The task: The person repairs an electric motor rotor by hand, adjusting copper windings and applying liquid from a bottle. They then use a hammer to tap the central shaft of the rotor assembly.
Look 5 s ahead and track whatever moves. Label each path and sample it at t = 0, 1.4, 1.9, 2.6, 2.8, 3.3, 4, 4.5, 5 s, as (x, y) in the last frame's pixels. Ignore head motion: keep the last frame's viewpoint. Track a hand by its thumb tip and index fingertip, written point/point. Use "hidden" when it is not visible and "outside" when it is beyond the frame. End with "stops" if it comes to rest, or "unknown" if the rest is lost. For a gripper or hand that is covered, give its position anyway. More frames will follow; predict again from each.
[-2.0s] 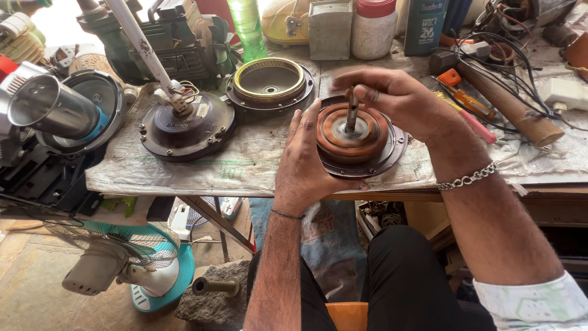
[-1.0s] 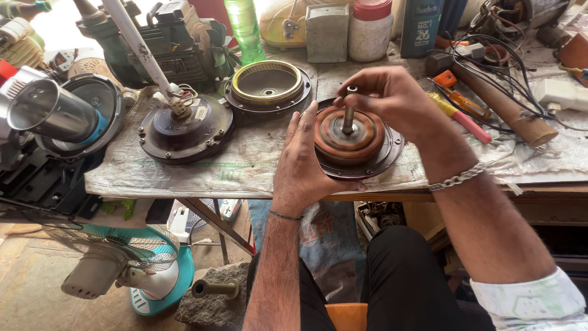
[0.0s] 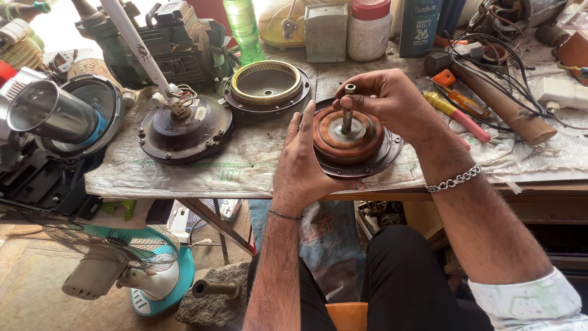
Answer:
copper-wound motor rotor with shaft and dark round cover: (353, 138) (353, 134) (353, 139) (352, 140) (350, 139) (351, 136) (373, 101) (365, 93) (363, 96)
hammer with wooden handle: (488, 94) (488, 94) (488, 94) (485, 96) (475, 81) (443, 89) hidden hidden hidden
left hand: (364, 187)/(309, 103) (362, 168)/(303, 102) (361, 171)/(307, 106) (357, 172)/(305, 109) (356, 173)/(305, 109) (355, 195)/(312, 105) (315, 141)/(307, 115) (311, 139)/(311, 123) (309, 139)/(309, 118)
right hand: (344, 103)/(338, 97) (396, 93)/(395, 85) (441, 104)/(458, 94) (466, 91)/(473, 66) (457, 77)/(458, 56) (425, 93)/(402, 83) (421, 58)/(407, 57) (365, 65)/(374, 42) (368, 61)/(380, 44)

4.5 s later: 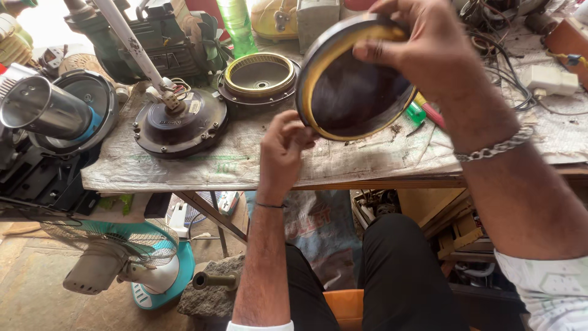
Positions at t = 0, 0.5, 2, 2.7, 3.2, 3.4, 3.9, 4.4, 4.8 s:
copper-wound motor rotor with shaft and dark round cover: (358, 78) (357, 81) (340, 92) (351, 124) (356, 126) (357, 119) (357, 117) (352, 122) (362, 119)
hammer with wooden handle: hidden hidden (436, 73) (436, 73) (436, 73) (436, 73) (440, 70) (445, 67) (468, 155)
small white plastic clip: hidden hidden hidden (369, 73) (352, 55) (358, 52) stops
left hand: (306, 127)/(305, 110) (304, 127)/(304, 105) (311, 119)/(299, 111) (311, 145)/(312, 129) (337, 166)/(316, 138) (345, 163)/(318, 135) (353, 158)/(311, 112) (358, 90)/(362, 70) (380, 81)/(367, 78)
right hand: (357, 48)/(366, 25) (361, 45)/(372, 27) (351, 142)/(352, 137) (382, 81)/(382, 74) (367, 69)/(364, 61) (391, 57)/(397, 40) (409, 61)/(426, 44) (421, 57)/(426, 39) (443, 149)/(461, 126)

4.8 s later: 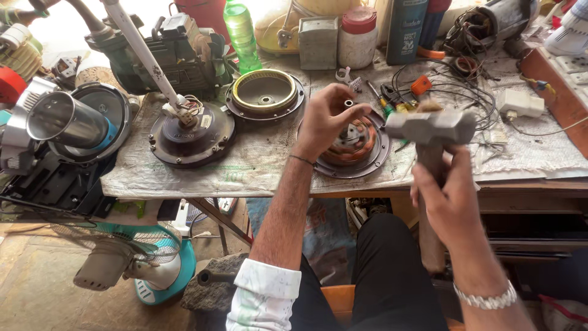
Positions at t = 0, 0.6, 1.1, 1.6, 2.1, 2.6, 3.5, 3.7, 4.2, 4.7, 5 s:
copper-wound motor rotor with shaft and dark round cover: (347, 140) (343, 117) (328, 96) (327, 99) (318, 79) (324, 97) (323, 90) (325, 93) (319, 84) (319, 77) (322, 87)
hammer with wooden handle: (431, 175) (499, 188) (494, 183) (427, 173) (409, 168) (418, 189) (435, 173) (450, 157) (413, 157) (418, 166) (438, 155)
left hand: (362, 109)/(352, 104) (342, 50)/(341, 91) (331, 33)/(331, 74) (320, 35)/(325, 76) (339, 36)/(339, 71) (342, 41)/(335, 81) (343, 37)/(331, 75) (332, 34)/(329, 76) (344, 40)/(328, 78) (347, 34)/(336, 75) (342, 30)/(335, 72)
right hand: (412, 169)/(428, 149) (458, 186)/(480, 170) (440, 174)/(449, 170) (403, 173)/(411, 165) (404, 171)/(412, 150) (405, 178)/(413, 155) (415, 166)/(433, 130) (420, 162)/(425, 145) (402, 160)/(415, 141) (408, 163)/(419, 147) (413, 158)/(421, 145)

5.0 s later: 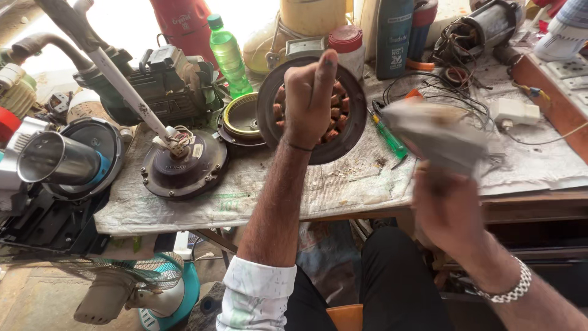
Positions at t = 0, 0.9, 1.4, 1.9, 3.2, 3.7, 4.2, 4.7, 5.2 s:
copper-wound motor rotor with shaft and dark round cover: (311, 109) (314, 112) (308, 108) (313, 108) (305, 109) (311, 116) (316, 121) (336, 144) (333, 147)
hammer with wooden handle: (435, 175) (422, 175) (411, 186) (415, 190) (416, 196) (425, 204) (433, 210) (445, 192) (445, 198)
left hand: (327, 53)/(324, 93) (336, 63)/(329, 98) (341, 64)/(336, 96) (338, 61)/(334, 95) (337, 63)/(336, 80) (329, 53)/(324, 90) (315, 55)/(321, 84) (339, 103)/(341, 95) (341, 126)/(347, 119)
right hand: (410, 177)/(418, 162) (409, 182)/(420, 166) (400, 187)/(404, 164) (402, 183)/(409, 165) (397, 190)/(406, 170) (405, 192)/(419, 159) (413, 197)/(425, 163) (428, 192)/(447, 161) (428, 189)/(426, 188)

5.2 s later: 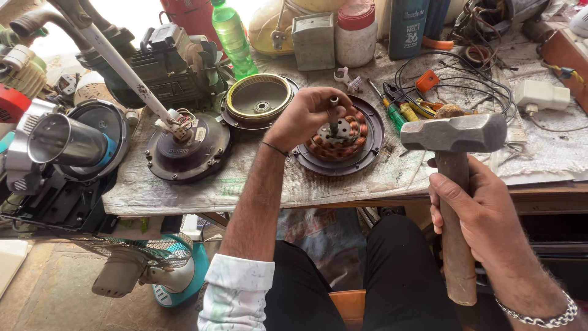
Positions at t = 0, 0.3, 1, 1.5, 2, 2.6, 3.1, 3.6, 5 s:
copper-wound motor rotor with shaft and dark round cover: (337, 133) (338, 134) (339, 134) (338, 109) (328, 89) (316, 99) (325, 100) (318, 100) (325, 100)
hammer with wooden handle: (454, 188) (452, 191) (442, 189) (507, 183) (436, 173) (424, 213) (464, 187) (519, 177) (571, 205)
left hand: (346, 111)/(352, 104) (347, 110)/(355, 96) (361, 90)/(354, 105) (356, 55)/(350, 92) (366, 48)/(353, 84) (341, 44)/(338, 83) (337, 51)/(338, 82) (352, 53)/(349, 86) (346, 41)/(343, 76)
right hand: (436, 178)/(435, 178) (434, 182)/(435, 182) (422, 181)/(424, 179) (435, 168)/(432, 171) (410, 175)/(410, 168) (405, 197)/(409, 198) (446, 194)/(444, 197) (431, 185)/(427, 188) (450, 180)/(453, 178)

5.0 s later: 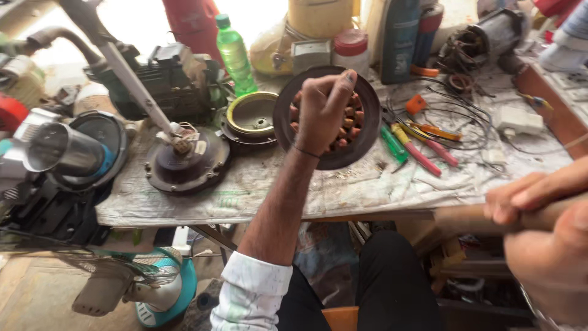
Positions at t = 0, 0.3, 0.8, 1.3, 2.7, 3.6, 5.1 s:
copper-wound motor rotor with shaft and dark round cover: (327, 118) (335, 122) (342, 145) (340, 153) (319, 98) (338, 110) (329, 111)
hammer with wooden handle: (547, 217) (434, 223) (475, 197) (455, 205) (419, 194) (430, 197) (444, 201)
left hand: (348, 66)/(344, 97) (350, 69)/(349, 93) (332, 96)/(337, 103) (355, 113)/(344, 131) (331, 81)/(338, 100) (361, 77)/(354, 108) (334, 68)/(335, 98)
right hand: (441, 194)/(443, 192) (411, 199)/(410, 198) (452, 195)/(452, 198) (440, 200)/(440, 201) (414, 194)/(419, 188) (417, 198)/(417, 192) (429, 208)/(434, 206)

